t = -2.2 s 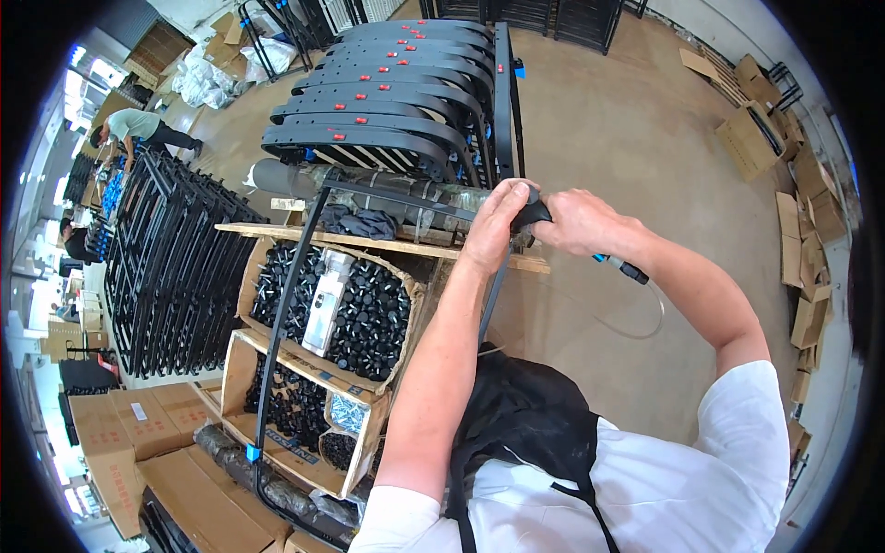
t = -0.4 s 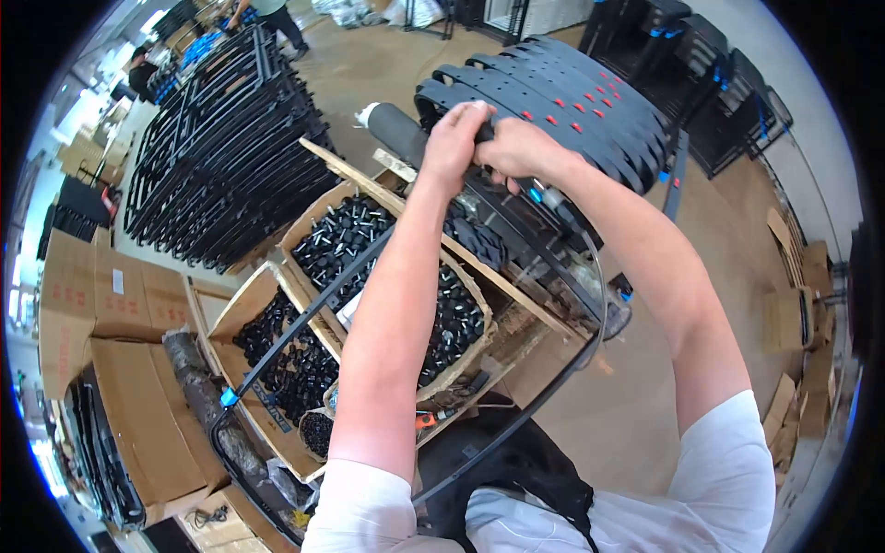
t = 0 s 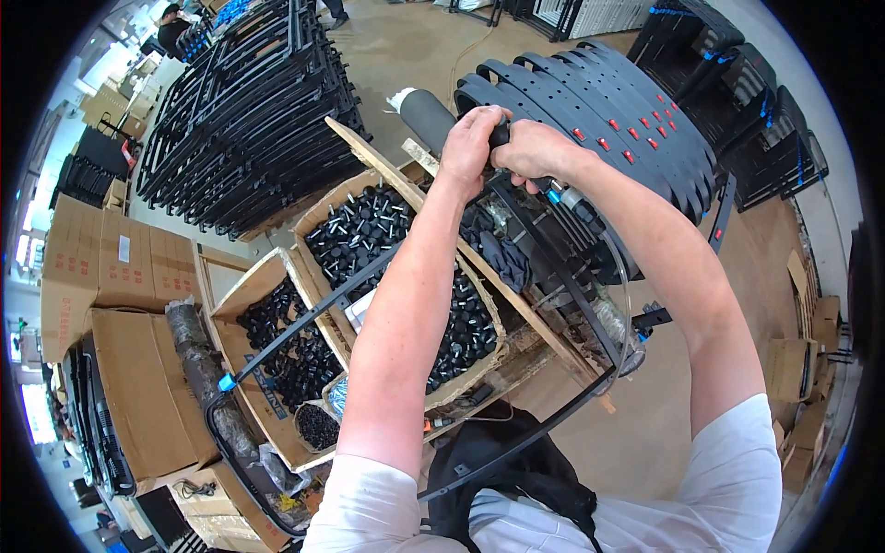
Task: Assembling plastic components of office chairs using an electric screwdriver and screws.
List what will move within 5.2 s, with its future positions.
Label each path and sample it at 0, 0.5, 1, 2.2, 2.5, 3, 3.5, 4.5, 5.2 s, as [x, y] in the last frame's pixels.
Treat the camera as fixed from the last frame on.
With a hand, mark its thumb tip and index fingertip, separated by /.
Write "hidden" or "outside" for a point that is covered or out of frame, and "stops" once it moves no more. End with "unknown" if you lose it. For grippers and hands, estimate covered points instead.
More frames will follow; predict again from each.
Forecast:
black pneumatic drill with air hose: [506, 144] [508, 150] [497, 148] [300, 291] [304, 293] [288, 305] [455, 523] [467, 508] [386, 526]
left hand: [496, 109]/[509, 116] [497, 119]/[509, 124] [495, 112]/[504, 115] [275, 266]/[291, 260] [275, 268]/[293, 266] [265, 279]/[285, 277] [444, 527]/[459, 514] [447, 503]/[460, 491] [355, 521]/[366, 511]
right hand: [501, 163]/[516, 172] [500, 174]/[519, 186] [501, 175]/[508, 179] [302, 310]/[329, 313] [312, 312]/[329, 312] [302, 328]/[320, 320] [459, 535]/[493, 528] [467, 514]/[481, 507] [393, 542]/[391, 506]

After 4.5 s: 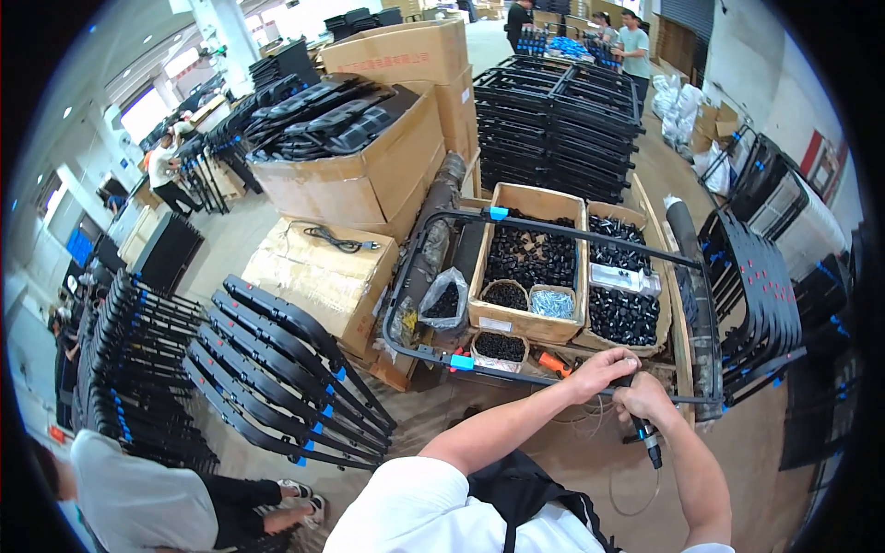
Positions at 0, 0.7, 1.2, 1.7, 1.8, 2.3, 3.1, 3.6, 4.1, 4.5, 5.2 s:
black pneumatic drill with air hose: [626, 388] [611, 329] [486, 278] [489, 274] [486, 273] [488, 271] [485, 275] [499, 278] stops
left hand: [634, 361]/[641, 364] [614, 298]/[613, 307] [488, 259]/[477, 274] [488, 255]/[478, 270] [488, 256]/[476, 268] [491, 252]/[473, 259] [491, 259]/[473, 266] [504, 263]/[486, 269] [506, 262]/[487, 269] [507, 261]/[488, 266] [509, 256]/[489, 259]
right hand: [620, 397]/[625, 403] [604, 345]/[610, 329] [492, 295]/[496, 267] [492, 291]/[499, 268] [490, 291]/[499, 267] [488, 285]/[499, 260] [488, 292]/[492, 270] [504, 294]/[512, 275] [506, 296]/[513, 274] [508, 296]/[514, 272] [506, 291]/[510, 268]

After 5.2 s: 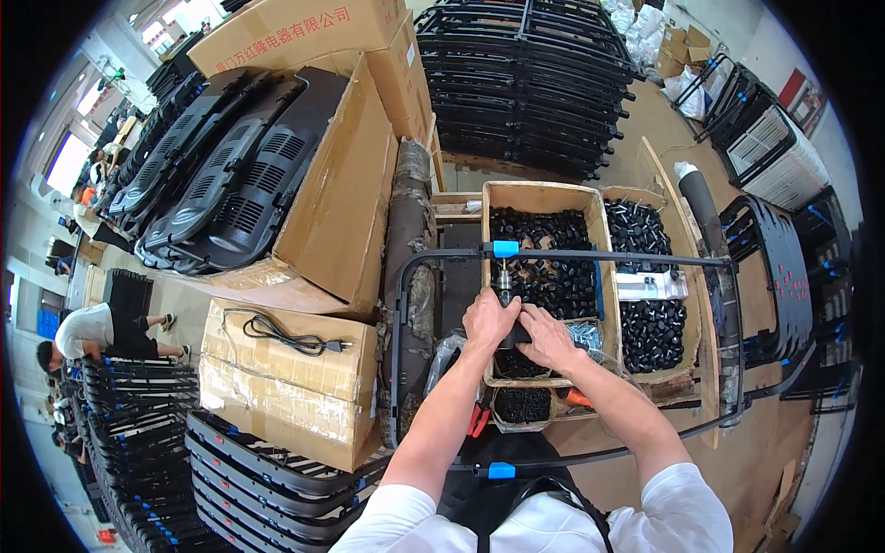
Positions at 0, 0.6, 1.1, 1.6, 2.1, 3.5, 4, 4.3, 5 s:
black pneumatic drill with air hose: [512, 324] [513, 330] [512, 430] [480, 502] [485, 495] [479, 495] [496, 494] stops
left hand: [518, 300]/[490, 302] [520, 307]/[493, 308] [514, 423]/[502, 421] [479, 499]/[476, 502] [484, 489]/[477, 492] [482, 488]/[474, 487] [499, 486]/[492, 488] [499, 484]/[491, 485] [501, 479]/[492, 478]
right hand: [522, 347]/[522, 315] [523, 355]/[522, 325] [527, 469]/[524, 440] [494, 533]/[492, 505] [492, 525]/[497, 497] [488, 525]/[489, 504] [507, 523]/[512, 500] [506, 522]/[514, 494] [508, 517]/[507, 497]

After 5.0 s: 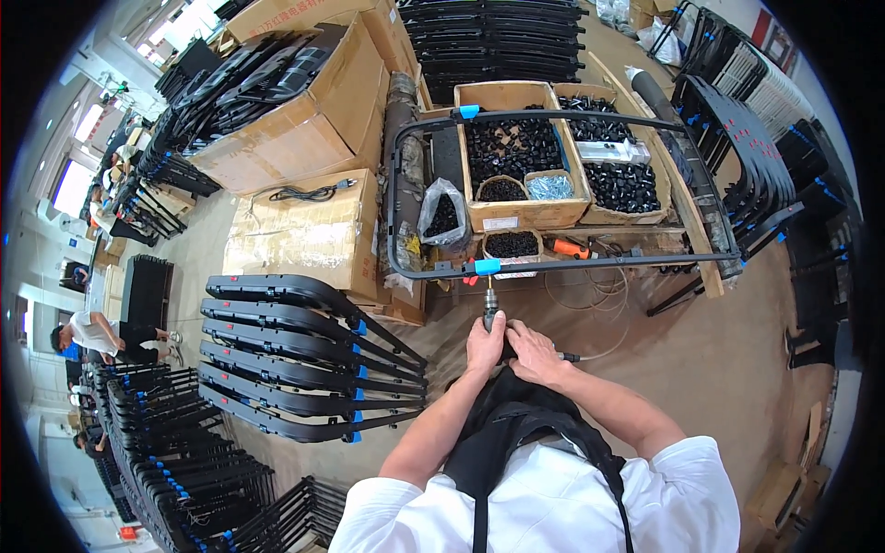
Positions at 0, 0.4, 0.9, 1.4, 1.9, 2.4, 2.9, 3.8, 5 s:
black pneumatic drill with air hose: [501, 339] [505, 344] [595, 327] [645, 252] [648, 253] stops
black round knob with threaded stud: hidden hidden hidden hidden [601, 175] [658, 114] [676, 126] stops
black round knob with threaded stud: hidden hidden hidden hidden hidden [608, 191] [699, 236] [733, 275] [731, 283]
left hand: [500, 314]/[493, 324] [504, 322]/[499, 332] [574, 300]/[567, 303] [584, 192]/[582, 189] [607, 177]/[600, 175] [658, 119]/[656, 115] [675, 127]/[677, 124] [674, 126]/[678, 126] [680, 131]/[683, 131]
right hand: [514, 361]/[509, 333] [518, 368]/[513, 340] [593, 354]/[603, 329] [649, 273]/[653, 256] [630, 197]/[630, 203] [610, 190]/[612, 187] [702, 227]/[698, 227] [733, 274]/[735, 264] [728, 273]/[738, 280]

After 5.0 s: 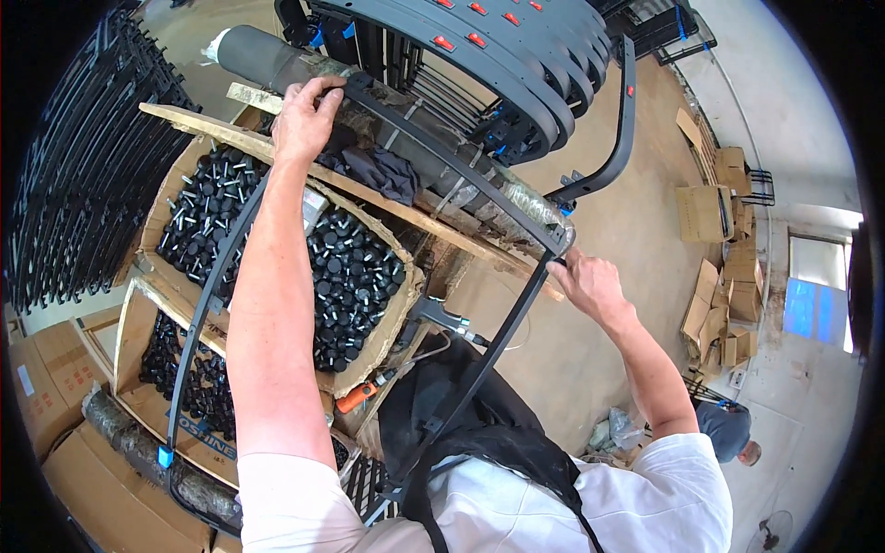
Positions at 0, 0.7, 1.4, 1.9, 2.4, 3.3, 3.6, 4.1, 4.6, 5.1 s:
black round knob with threaded stud: hidden hidden hidden hidden hidden [243, 423] [337, 461] [349, 472] [361, 487] [422, 453]
black round knob with threaded stud: hidden hidden hidden hidden hidden [213, 228] [187, 245] [183, 311] [183, 310] [181, 294]
left hand: [330, 92]/[335, 80] [326, 94]/[326, 83] [240, 116]/[217, 119] [242, 103]/[217, 103] [347, 101]/[323, 98] [246, 427]/[229, 405] [345, 464]/[331, 447] [358, 476]/[342, 458] [372, 492]/[352, 476] [433, 461]/[415, 448]
right hand: [552, 270]/[570, 254] [579, 285]/[580, 272] [547, 266]/[563, 261] [544, 266]/[561, 261] [552, 261]/[568, 256] [231, 233]/[225, 230] [199, 248]/[194, 240] [196, 314]/[181, 307] [175, 321]/[180, 289] [161, 310]/[162, 285]

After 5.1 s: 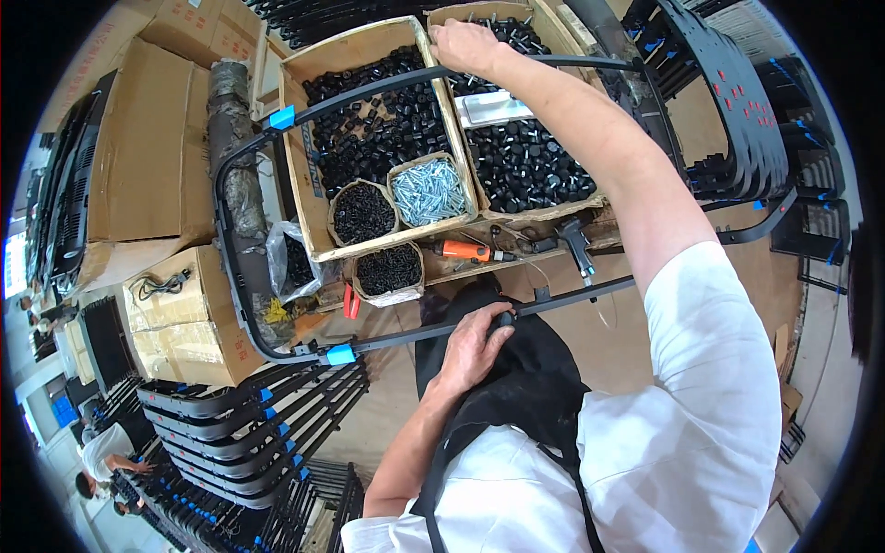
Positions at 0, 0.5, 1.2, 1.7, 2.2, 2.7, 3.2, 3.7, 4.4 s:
black round knob with threaded stud: [505, 319] [519, 317] [531, 299] [531, 308] [533, 300] [539, 311] hidden hidden hidden
black round knob with threaded stud: [442, 53] [439, 59] [453, 52] [472, 50] [471, 46] [473, 51] [439, 51] hidden hidden
bundled black power cord: [160, 286] [160, 286] [160, 286] [160, 286] [160, 286] [160, 286] [160, 286] [160, 286] [138, 331]
left hand: [507, 335]/[504, 310] [519, 334]/[526, 312] [529, 310]/[528, 300] [529, 320]/[534, 297] [536, 319]/[536, 297] [539, 323]/[545, 306] [499, 309]/[497, 276] [162, 299]/[171, 302] [121, 316]/[127, 311]
right hand: [421, 43]/[433, 36] [438, 63]/[436, 55] [433, 52]/[463, 42] [475, 50]/[476, 43] [471, 41]/[471, 39] [470, 52]/[471, 50] [440, 55]/[441, 44] [522, 300]/[523, 283] [575, 328]/[581, 315]

